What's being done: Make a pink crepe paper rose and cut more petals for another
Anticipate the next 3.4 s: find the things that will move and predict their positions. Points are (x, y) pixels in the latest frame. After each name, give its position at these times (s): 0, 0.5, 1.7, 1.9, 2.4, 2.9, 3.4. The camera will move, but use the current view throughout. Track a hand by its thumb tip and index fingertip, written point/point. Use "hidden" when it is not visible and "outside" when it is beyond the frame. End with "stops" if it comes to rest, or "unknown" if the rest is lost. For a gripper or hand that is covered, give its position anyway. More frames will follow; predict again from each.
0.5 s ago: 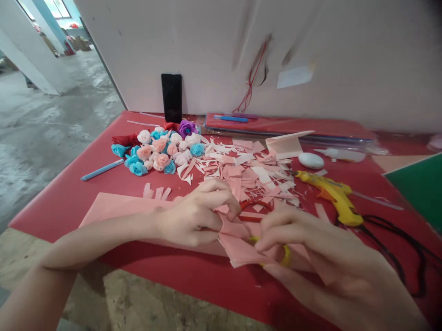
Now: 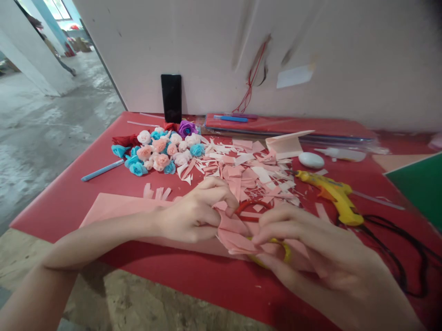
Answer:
folded pink crepe paper piece: (235, 235) (233, 241) (237, 235) (236, 237) (238, 240) (239, 263) (238, 265)
left hand: (223, 221)/(215, 238) (223, 218)/(212, 236) (224, 215)/(221, 234) (221, 215)/(207, 232) (225, 221)/(206, 236) (229, 242)/(206, 248) (227, 243)/(209, 255)
right hand: (256, 246)/(259, 250) (247, 255)/(251, 253) (263, 233)/(263, 250) (259, 227)/(260, 244) (246, 242)/(256, 255) (245, 233)/(251, 240) (229, 232)/(234, 235)

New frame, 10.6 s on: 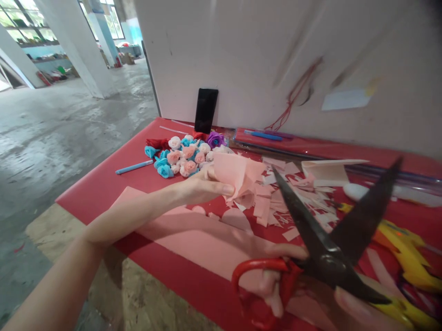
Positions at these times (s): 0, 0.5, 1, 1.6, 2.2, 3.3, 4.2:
folded pink crepe paper piece: (237, 177) (252, 198) (270, 238) (281, 254) (278, 261) (275, 254) (242, 189)
scissors with red and yellow handles: hidden (264, 254) (288, 293) (288, 293) (288, 293) (288, 293) (251, 259)
left hand: (236, 191)/(230, 195) (243, 188)/(238, 198) (250, 215)/(247, 231) (256, 235)/(242, 253) (257, 228)/(250, 249) (254, 229)/(245, 251) (241, 205)/(240, 202)

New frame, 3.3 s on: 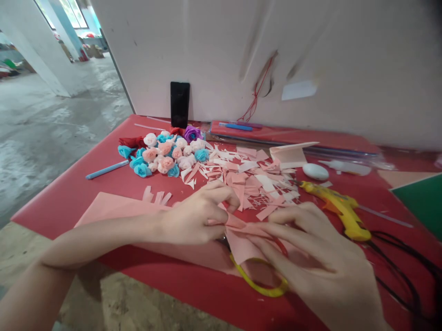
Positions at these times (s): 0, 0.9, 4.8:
folded pink crepe paper piece: (242, 235) (208, 179) (216, 196)
scissors with red and yellow handles: (249, 265) (231, 244) hidden
left hand: (224, 216)/(217, 237) (205, 194)/(210, 192) (208, 208)/(201, 214)
right hand: (259, 229)/(246, 226) (254, 261)/(237, 237) unknown

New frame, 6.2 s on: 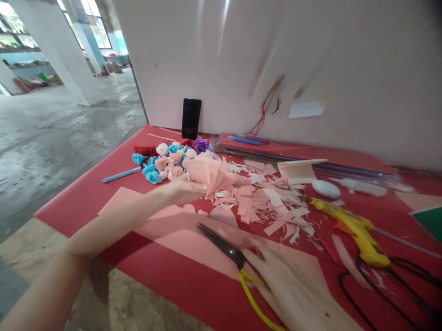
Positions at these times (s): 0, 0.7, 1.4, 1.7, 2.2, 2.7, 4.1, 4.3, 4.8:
folded pink crepe paper piece: (211, 176) (258, 254) (253, 242) (250, 235) (248, 219) (258, 234) (301, 202) (290, 209) (266, 226)
scissors with red and yellow handles: (238, 259) (248, 270) stops
left hand: (212, 193)/(224, 187) (242, 245)/(226, 258) (247, 244)/(226, 254) (241, 230)/(227, 239) (243, 221)/(231, 223) (247, 234)/(242, 233) (239, 235)/(248, 229) (253, 242)/(248, 234) (253, 242)/(250, 245)
right hand: (252, 268)/(241, 261) (241, 258)/(244, 234) (262, 242)/(264, 244) (257, 240)/(247, 228) (247, 226)/(244, 216) (266, 224)/(259, 225) (317, 200)/(303, 193) (298, 206)/(292, 203) (269, 221)/(266, 220)

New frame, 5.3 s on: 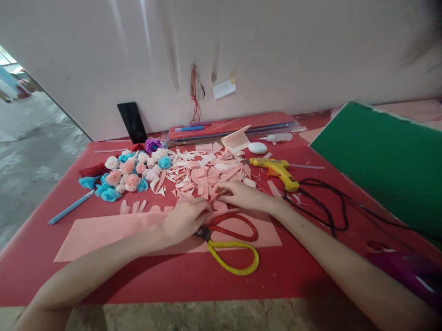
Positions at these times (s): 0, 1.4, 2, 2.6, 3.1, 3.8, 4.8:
scissors with red and yellow handles: (220, 239) (213, 236) (211, 180) (207, 181) stops
long pink crepe paper strip: (173, 246) (173, 246) (172, 231) (175, 230) (161, 223) (171, 231) (173, 238)
left hand: (206, 213)/(210, 216) (149, 255)/(157, 249) (142, 249)/(156, 243) (135, 245)/(153, 242) (93, 235)/(114, 225) (120, 219)/(125, 218) (128, 220)/(137, 217)
right hand: (219, 197)/(218, 200) (245, 244)/(214, 226) (223, 181)/(210, 172) (230, 249)/(218, 229) (247, 232)/(221, 222) (230, 211)/(223, 211) (228, 210)/(224, 213)

